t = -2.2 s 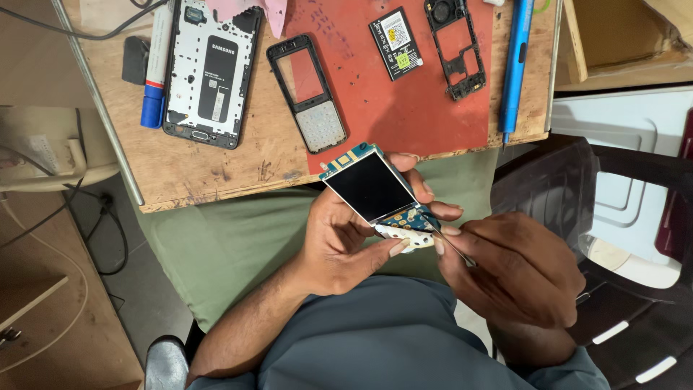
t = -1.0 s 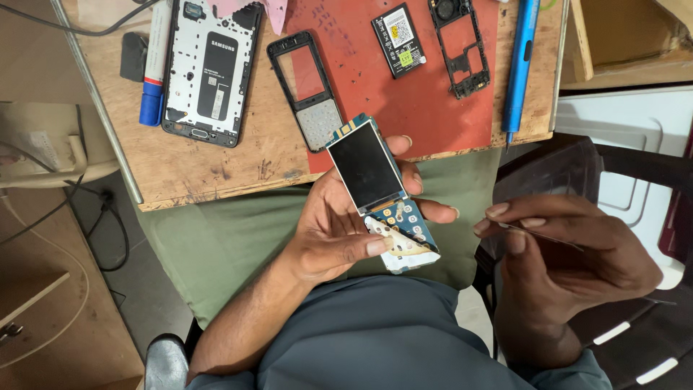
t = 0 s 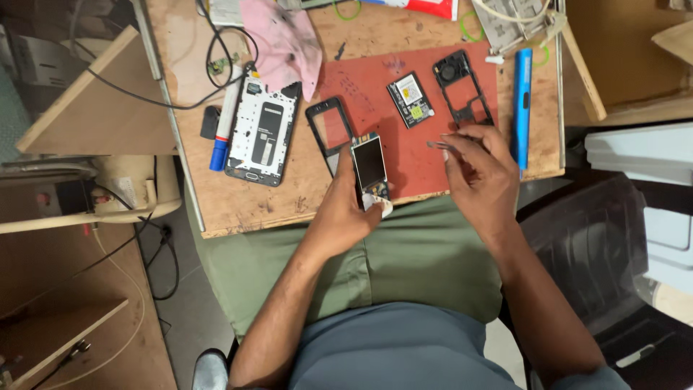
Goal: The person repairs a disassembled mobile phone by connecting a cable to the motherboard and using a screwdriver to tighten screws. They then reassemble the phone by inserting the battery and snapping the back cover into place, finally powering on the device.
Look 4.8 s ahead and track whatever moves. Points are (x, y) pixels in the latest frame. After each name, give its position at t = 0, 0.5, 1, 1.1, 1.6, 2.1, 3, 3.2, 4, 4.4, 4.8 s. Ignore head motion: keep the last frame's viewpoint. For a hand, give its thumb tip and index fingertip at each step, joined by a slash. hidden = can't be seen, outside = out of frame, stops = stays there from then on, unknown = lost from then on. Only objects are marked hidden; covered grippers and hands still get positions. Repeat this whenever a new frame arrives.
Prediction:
phone circuit board with screen and white keypad film: (371, 173) (385, 146) (370, 140) (370, 140) (378, 155) (379, 155) (382, 152) (382, 151) (390, 155) (401, 148) (401, 164)
small metal scalpel blade: (440, 145) (437, 138) hidden hidden hidden hidden hidden hidden hidden (422, 127) (422, 127)
left hand: (379, 206)/(366, 149) (356, 177)/(380, 104) (355, 159)/(345, 161) (352, 161)/(345, 163) (333, 159)/(328, 164) (331, 161)/(329, 163) (367, 173)/(369, 148) (351, 177)/(365, 159) (372, 174)/(370, 169) (389, 193)/(373, 166) (394, 211)/(373, 191)
right hand: (447, 151)/(446, 135) (429, 148)/(431, 122) (388, 167)/(371, 103) (379, 161)/(368, 105) (390, 173)/(387, 127) (387, 173)/(390, 129) (386, 172)/(389, 131) (389, 168)/(390, 127) (407, 147)/(410, 139) (457, 148)/(466, 110) (422, 202)/(419, 186)

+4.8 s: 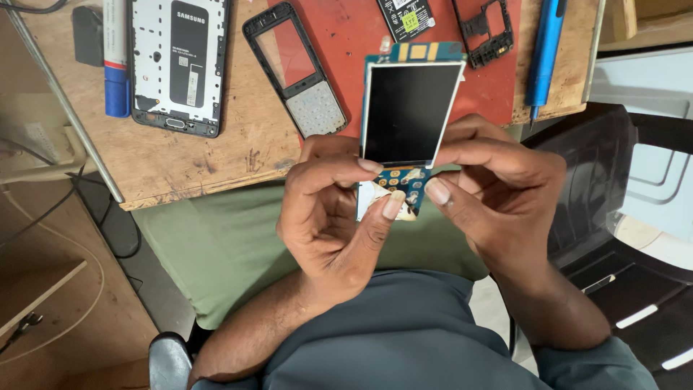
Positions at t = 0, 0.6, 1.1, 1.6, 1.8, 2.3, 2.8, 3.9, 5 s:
phone circuit board with screen and white keypad film: (407, 130) (409, 132) (396, 134) (401, 136) (398, 138) (393, 142) (396, 141) (388, 145) (386, 148)
left hand: (396, 200)/(367, 176) (399, 203)/(393, 178) (408, 210)/(399, 182) (409, 210)/(399, 194) (408, 213)/(399, 197) (402, 204)/(385, 189) (400, 208)/(360, 192) (399, 204)/(304, 104) (395, 207)/(338, 134)
right hand: (435, 183)/(431, 160) (438, 187)/(439, 162) (441, 179)/(439, 163) (443, 185)/(444, 161) (442, 184)/(445, 161) (441, 184)/(443, 160) stops

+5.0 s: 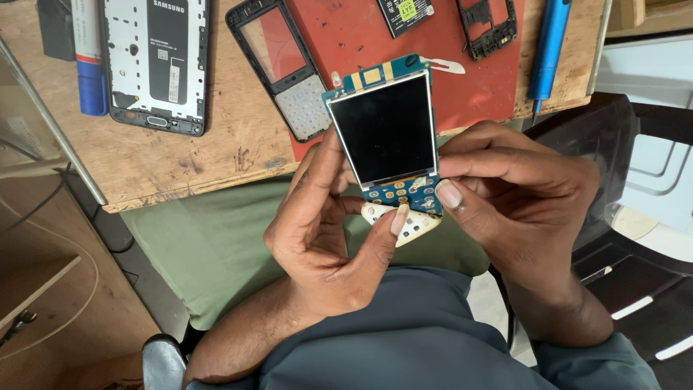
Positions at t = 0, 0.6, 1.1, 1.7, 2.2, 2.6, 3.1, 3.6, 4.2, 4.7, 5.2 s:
phone circuit board with screen and white keypad film: (387, 145) (385, 146) (386, 145) (386, 144) (388, 143) (389, 146) (390, 147) (394, 147) (395, 167) (407, 179) (408, 196)
left hand: (396, 208)/(335, 131) (394, 209)/(336, 131) (392, 209)/(334, 131) (393, 209)/(338, 126) (392, 209)/(339, 125) (392, 209)/(341, 124) (392, 211)/(338, 128) (392, 216)/(341, 125) (393, 239)/(343, 140) (397, 249)/(348, 153) (396, 251)/(351, 177)
right hand: (444, 185)/(443, 161) (443, 191)/(443, 165) (446, 188)/(444, 164) (443, 187)/(442, 164) (445, 191)/(442, 174) (446, 197)/(442, 175) (445, 191)/(442, 173) (445, 197)/(443, 172) (451, 221)/(446, 200) (454, 227)/(448, 207) (450, 233)/(449, 210)

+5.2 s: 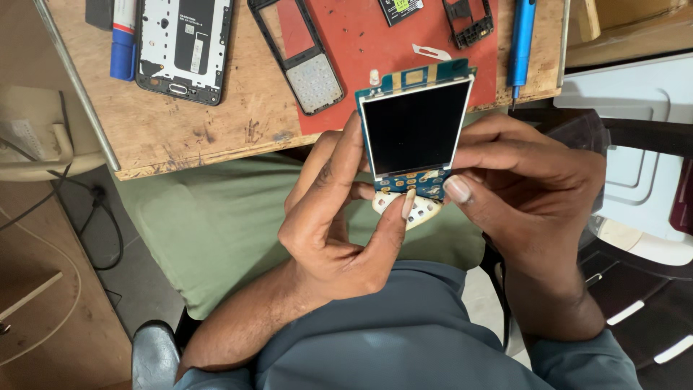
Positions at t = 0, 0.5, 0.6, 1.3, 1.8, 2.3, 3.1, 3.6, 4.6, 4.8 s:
phone circuit board with screen and white keypad film: (414, 139) (409, 128) (410, 128) (412, 124) (414, 124) (400, 133) (394, 152) stops
left hand: (403, 195)/(364, 108) (406, 191)/(361, 100) (407, 192)/(362, 102) (408, 191)/(363, 99) (406, 188)/(360, 90) (407, 192)/(356, 94) (414, 199)/(378, 149) stops
right hand: (452, 180)/(451, 155) (456, 175)/(450, 154) (455, 172)/(450, 153) (456, 167)/(451, 151) (459, 170)/(451, 148) (449, 188)/(450, 158) (443, 196)/(448, 169) (443, 198)/(447, 175) (442, 197)/(446, 169) (439, 192)/(443, 170)

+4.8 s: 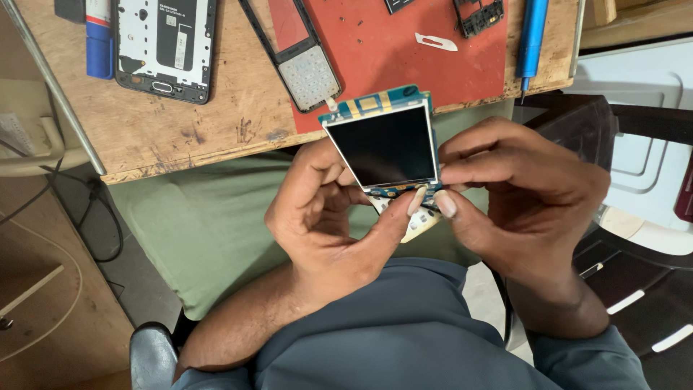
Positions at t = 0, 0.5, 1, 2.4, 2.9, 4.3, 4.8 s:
phone circuit board with screen and white keypad film: (388, 156) (397, 163) (394, 161) (305, 77) (320, 82) (317, 69) (314, 62)
small metal scalpel blade: (436, 42) (436, 42) (436, 42) (465, 57) (475, 53) hidden (382, 47)
left hand: (410, 197)/(370, 152) (414, 197)/(377, 157) (413, 196)/(379, 159) (331, 102)/(283, 52) (343, 106)/(307, 62) (340, 100)/(313, 58) (336, 95)/(310, 61)
right hand: (437, 195)/(442, 171) (430, 191)/(437, 171) (429, 191)/(438, 180) (468, 64)/(477, 53) (482, 41)/(482, 28) unknown

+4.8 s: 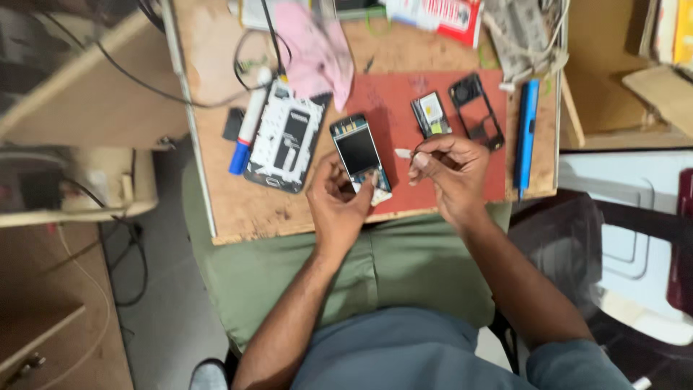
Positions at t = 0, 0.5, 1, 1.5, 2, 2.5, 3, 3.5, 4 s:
small metal scalpel blade: (407, 155) (389, 182) (388, 180) (388, 181) (391, 180) (443, 126) (391, 105) stops
right hand: (420, 160)/(420, 152) (400, 186)/(400, 177) (399, 185)/(399, 176) (399, 184)/(400, 176) (403, 183)/(403, 175) (448, 127)/(453, 124) (396, 116)/(397, 110) outside outside

